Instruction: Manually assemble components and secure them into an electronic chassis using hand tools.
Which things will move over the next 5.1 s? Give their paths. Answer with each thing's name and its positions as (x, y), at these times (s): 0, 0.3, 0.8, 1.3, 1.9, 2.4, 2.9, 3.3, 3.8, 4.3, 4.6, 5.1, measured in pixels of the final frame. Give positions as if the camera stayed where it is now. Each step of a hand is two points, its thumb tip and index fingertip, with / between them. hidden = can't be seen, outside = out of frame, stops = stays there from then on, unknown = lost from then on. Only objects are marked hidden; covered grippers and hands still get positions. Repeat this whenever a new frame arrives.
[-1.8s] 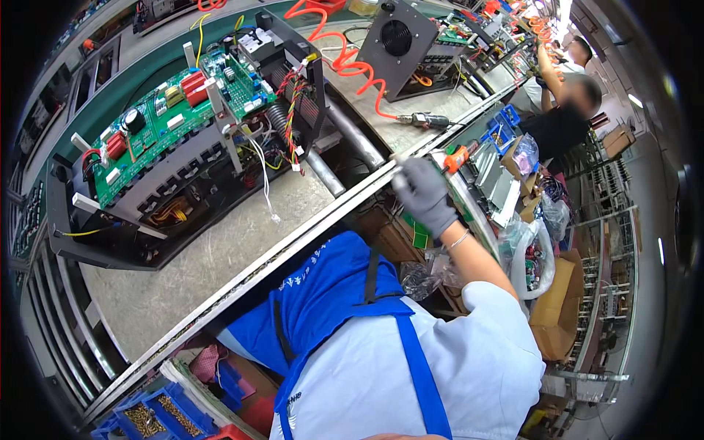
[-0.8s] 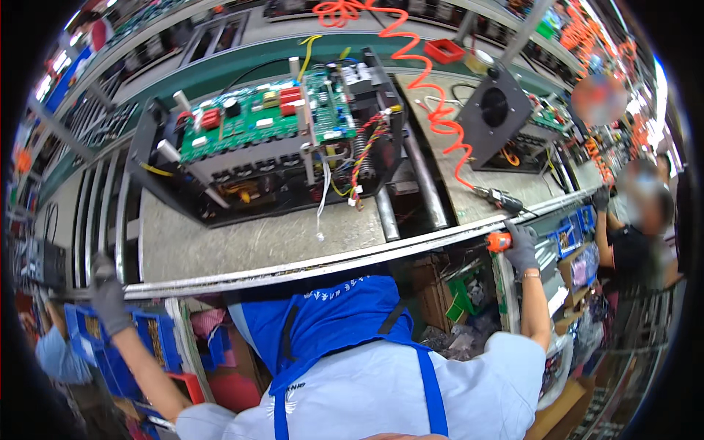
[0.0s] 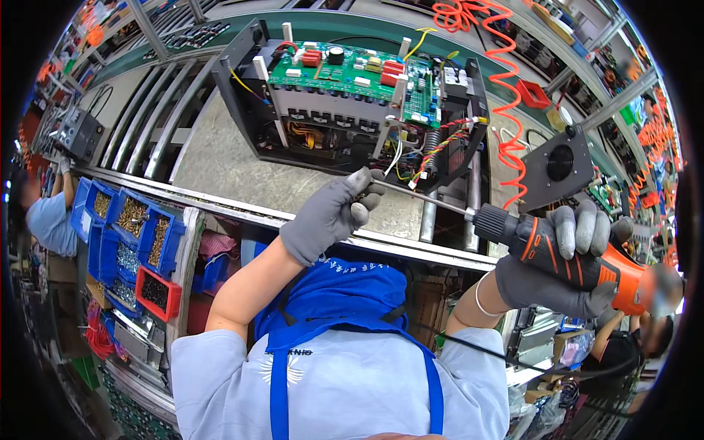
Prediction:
orange and black electric screwdriver: (572, 260) (565, 232) (583, 209) (575, 67) (543, 38) (505, 15) (512, 11) (538, 235) (520, 254) (521, 253) (520, 254) (539, 258)
left hand: (359, 173)/(377, 172) (357, 153)/(373, 166) (371, 128)/(394, 143) (437, 84)/(418, 73) (440, 96)/(415, 84) (439, 97)/(417, 87) (426, 68)/(411, 66) (348, 180)/(360, 187) (341, 176)/(357, 183) (344, 174)/(359, 181) (341, 173)/(355, 179) (332, 178)/(356, 191)
right hand: (612, 299)/(629, 212) (614, 273)/(622, 187) (636, 254)/(644, 169) (613, 43)/(578, 18) (534, 22)/outside outside outside (571, 272)/(613, 196) (560, 292)/(592, 224) (559, 294)/(591, 216) (562, 301)/(593, 222) (589, 298)/(617, 212)

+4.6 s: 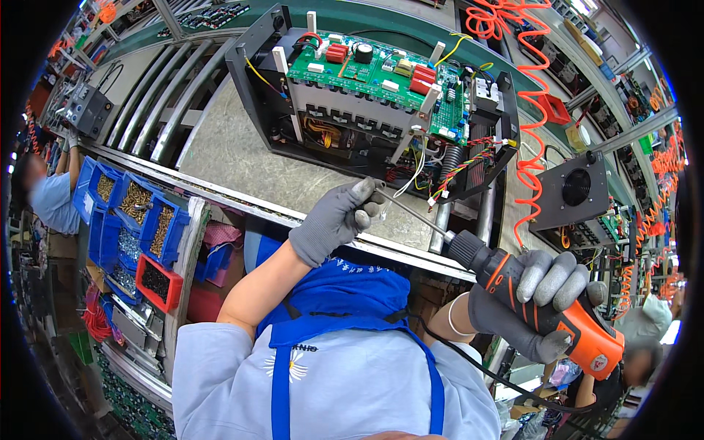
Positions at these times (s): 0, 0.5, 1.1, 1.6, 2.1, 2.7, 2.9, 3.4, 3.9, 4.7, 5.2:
orange and black electric screwdriver: (535, 300) (553, 310) (598, 104) (540, 20) (564, 29) (605, 217) (606, 215) (595, 30) outside (503, 3) outside
left hand: (361, 180)/(375, 186) (353, 187)/(375, 201) (360, 207)/(377, 201) (350, 186)/(368, 194) (373, 180)/(388, 176) (380, 150)/(400, 157) (383, 136)/(406, 141) (358, 168)/(380, 170) (302, 213)/(316, 204) (305, 206)/(319, 204) (317, 212)/(327, 203)
right hand: (564, 352)/(608, 282) (588, 355)/(632, 280) (643, 90)/(606, 46) unknown

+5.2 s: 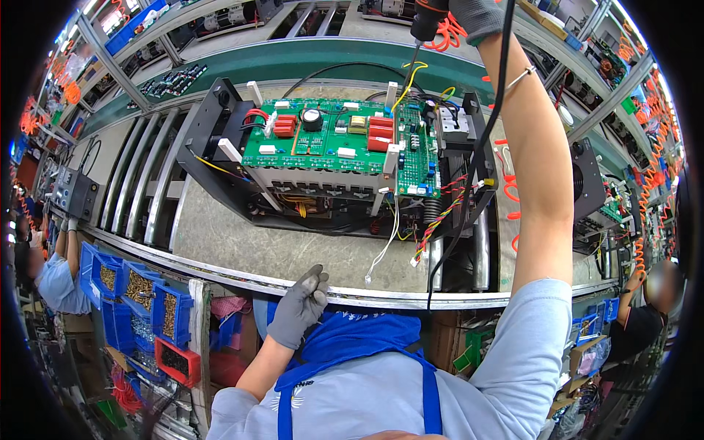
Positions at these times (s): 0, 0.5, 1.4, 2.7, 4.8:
orange and black electric screwdriver: (431, 11) (432, 3) (603, 287) (540, 26) (665, 251)
left hand: (309, 280)/(318, 267) (316, 277)/(331, 268) (336, 237)/(358, 242) (445, 64)/(432, 101) (408, 179)/(415, 220)

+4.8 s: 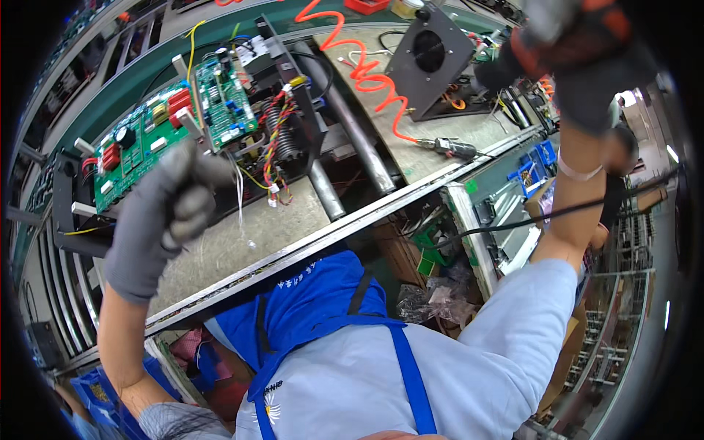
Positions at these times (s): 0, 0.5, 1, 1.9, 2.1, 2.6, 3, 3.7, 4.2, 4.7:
orange and black electric screwdriver: (556, 42) (468, 185) (469, 187) stops
left hand: (178, 144)/(217, 174) (209, 223)/(249, 242) (151, 370)/(137, 360) (85, 386)/(80, 394) (88, 328)/(65, 324) (133, 252)/(131, 247) (137, 260)/(135, 256) (145, 284)/(131, 274) outside outside

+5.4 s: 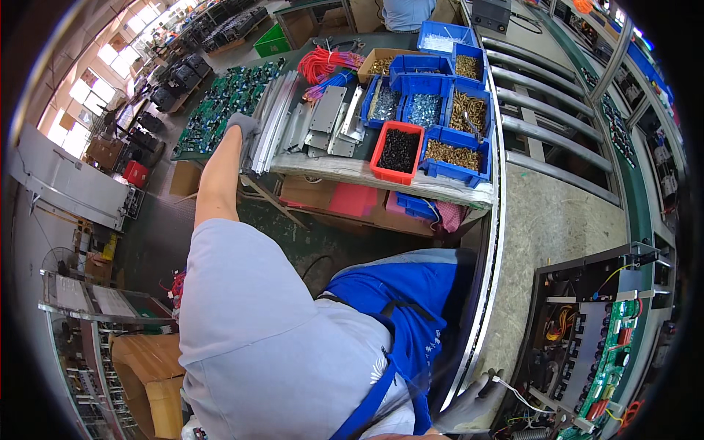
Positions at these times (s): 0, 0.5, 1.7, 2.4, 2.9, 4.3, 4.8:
long silver metal bar: hidden hidden (507, 316) (599, 344) (607, 360) (618, 359) (618, 359)
left hand: (253, 131)/(247, 133) (246, 126)/(241, 127) (489, 369)/(492, 371) (549, 434)/(568, 429) (574, 426)/(587, 418) (570, 308)/(598, 305) (465, 133)/(474, 116)
right hand: (490, 377)/(503, 372) (487, 380)/(496, 374) (481, 395)/(493, 391) outside outside (507, 394)/(537, 412) (517, 344)/(547, 349)

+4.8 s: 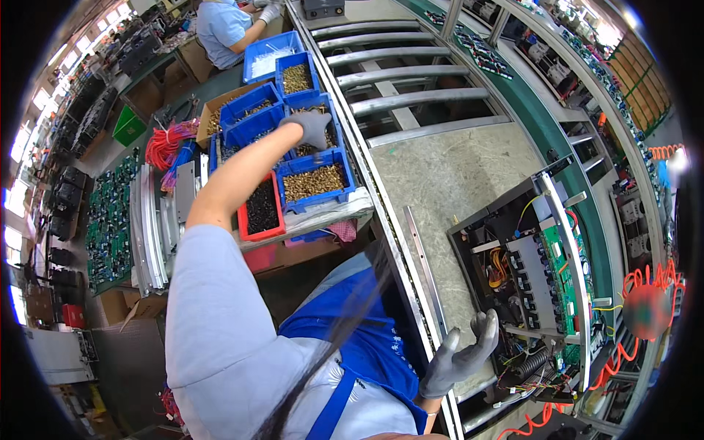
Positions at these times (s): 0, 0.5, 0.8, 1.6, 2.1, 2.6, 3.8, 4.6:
long silver metal bar: (579, 269) (579, 269) (579, 269) (579, 269) (579, 269) (579, 269) (579, 269) (575, 295)
left hand: (320, 146)/(324, 122) (313, 121)/(314, 120) (311, 110)/(314, 113) (494, 257)/(496, 268) (484, 250)/(494, 246) (477, 257)/(485, 256) (551, 318)/(545, 330) (573, 343)/(588, 332)
right hand: (459, 331)/(495, 316) (471, 347)/(500, 334) (467, 347)/(497, 332) (491, 275)/(503, 273) (554, 232)/(561, 240) (553, 226)/(561, 235) (530, 345)/(546, 340) (537, 383)/(546, 381)

